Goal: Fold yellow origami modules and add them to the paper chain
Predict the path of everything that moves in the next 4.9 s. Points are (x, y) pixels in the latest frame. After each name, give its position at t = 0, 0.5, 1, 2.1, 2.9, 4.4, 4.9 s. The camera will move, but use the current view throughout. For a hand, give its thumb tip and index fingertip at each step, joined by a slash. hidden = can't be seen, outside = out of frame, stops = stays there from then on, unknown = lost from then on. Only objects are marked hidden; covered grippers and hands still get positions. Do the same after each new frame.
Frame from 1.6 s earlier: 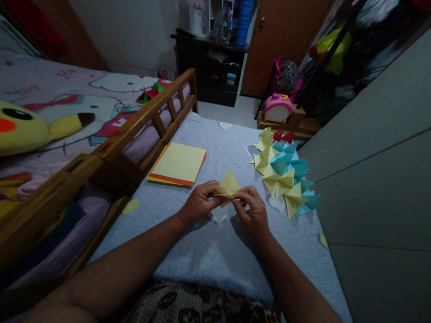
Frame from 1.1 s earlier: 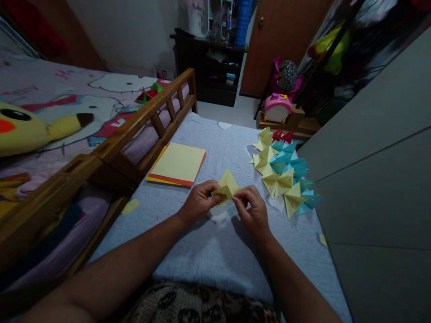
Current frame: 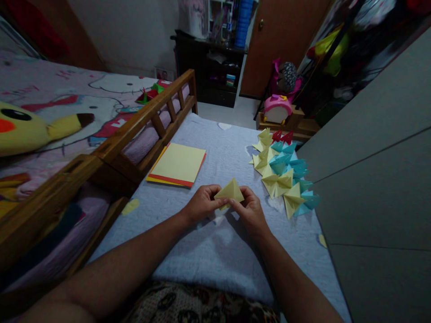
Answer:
yellow folded origami paper: (230, 193) (231, 205) (232, 196) (229, 192) (229, 188) (224, 189) (224, 189)
left hand: (232, 202)/(224, 202) (232, 212)/(226, 212) (232, 206)/(227, 205) (224, 196)/(224, 196) (224, 196)/(230, 194) (229, 200)/(230, 192) (228, 202)/(234, 197)
right hand: (229, 200)/(232, 195) (238, 193)/(239, 202) (246, 188)/(240, 188) (237, 198)/(237, 196) (241, 194)/(241, 193) (238, 198)/(237, 191) (238, 198)/(236, 196)

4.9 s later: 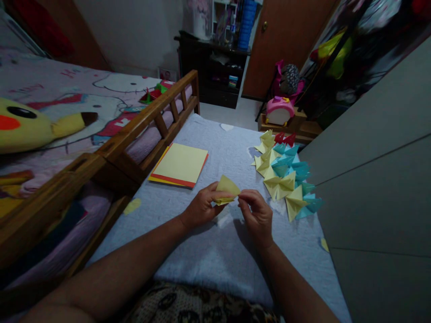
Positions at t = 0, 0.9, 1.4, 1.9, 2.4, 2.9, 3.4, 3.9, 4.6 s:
yellow folded origami paper: (226, 190) (225, 194) (225, 198) (226, 196) (224, 194) (225, 194) (226, 194) (229, 202) (230, 202)
left hand: (230, 203)/(236, 199) (231, 204)/(232, 193) (231, 208)/(230, 194) (233, 207)/(230, 197) (232, 204)/(228, 195) (233, 205)/(227, 200) (233, 206)/(228, 203) (234, 212)/(229, 215) (232, 211)/(230, 204)
right hand: (240, 199)/(238, 198) (240, 202)/(233, 196) (238, 209)/(229, 199) (237, 206)/(230, 198) (237, 206)/(231, 198) (235, 207)/(229, 199) (236, 205)/(232, 204) (234, 201)/(234, 205) (235, 196)/(236, 200)

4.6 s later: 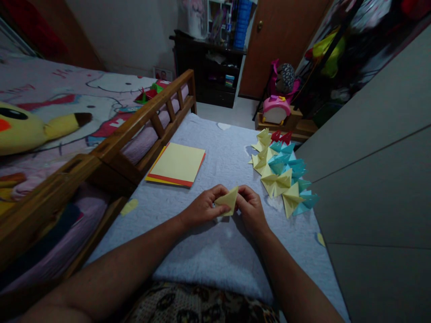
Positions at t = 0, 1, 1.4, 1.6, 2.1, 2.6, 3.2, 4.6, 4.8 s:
left hand: (230, 208)/(228, 202) (232, 206)/(228, 206) (231, 215)/(227, 214) (230, 218)/(226, 217) (231, 205)/(226, 206) (228, 197)/(221, 203) (223, 199)/(231, 193) (219, 199)/(225, 197) (220, 196)/(224, 196)
right hand: (233, 194)/(234, 198) (227, 200)/(229, 202) (234, 195)/(237, 202) (243, 188)/(243, 195) (228, 199)/(227, 198) (232, 195)/(231, 206) (236, 199)/(233, 202) (232, 203)/(226, 199) (231, 197)/(228, 198)

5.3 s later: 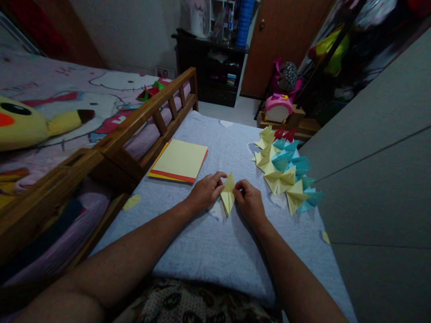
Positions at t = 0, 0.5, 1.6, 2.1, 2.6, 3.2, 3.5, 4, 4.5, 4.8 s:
yellow folded origami paper: (228, 194) (227, 194) (227, 194) (230, 191) (225, 183) (228, 197) stops
left hand: (222, 187)/(227, 179) (225, 190)/(224, 192) (219, 201)/(220, 201) (219, 199)/(221, 199) (232, 187)/(234, 186) (222, 195)/(228, 186) (219, 199)/(229, 194) (224, 194)/(226, 195) (223, 189)/(220, 190) (222, 189)/(222, 191)
right hand: (235, 190)/(234, 192) (234, 191)/(229, 195) (234, 195)/(234, 196) (236, 191)/(238, 193) (230, 201)/(225, 194) (234, 193)/(234, 195) (236, 194)/(230, 193) (235, 195)/(230, 195) (234, 190)/(231, 194) (234, 200)/(226, 197)

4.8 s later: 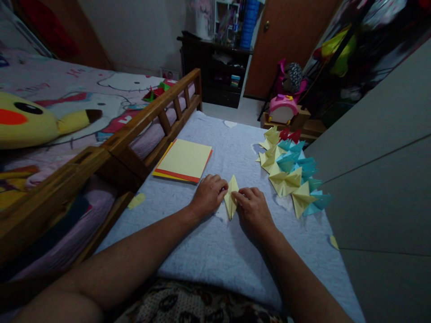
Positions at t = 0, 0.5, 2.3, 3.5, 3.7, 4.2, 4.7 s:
yellow folded origami paper: (232, 196) (231, 196) (241, 194) (241, 191) stops
left hand: (226, 189)/(227, 192) (224, 201)/(223, 201) (234, 204)/(240, 194) (237, 206)/(236, 204) (236, 206)/(235, 204) (236, 202)/(236, 196) (236, 202)/(237, 193)
right hand: (238, 201)/(230, 197) (239, 203)/(232, 202) (245, 193)/(245, 190) (238, 199)/(246, 197) (239, 200)/(242, 198) (241, 196)/(248, 192) (244, 194)/(251, 194)

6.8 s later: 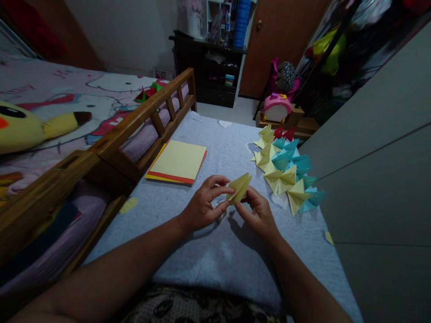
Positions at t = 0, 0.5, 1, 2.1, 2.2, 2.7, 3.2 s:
yellow folded origami paper: (239, 188) (236, 192) (231, 195) (225, 194) (226, 193) (223, 189) (219, 188)
left hand: (228, 201)/(236, 193) (229, 201)/(230, 200) (230, 197)/(228, 181) (232, 198)/(233, 197) (232, 199)/(233, 198) (230, 194)/(229, 191) (227, 188)/(223, 189)
right hand: (235, 202)/(232, 197) (236, 205)/(230, 192) (236, 198)/(234, 195) (237, 203)/(230, 199) (236, 202)/(231, 198) (230, 200)/(231, 201) (225, 204)/(230, 212)

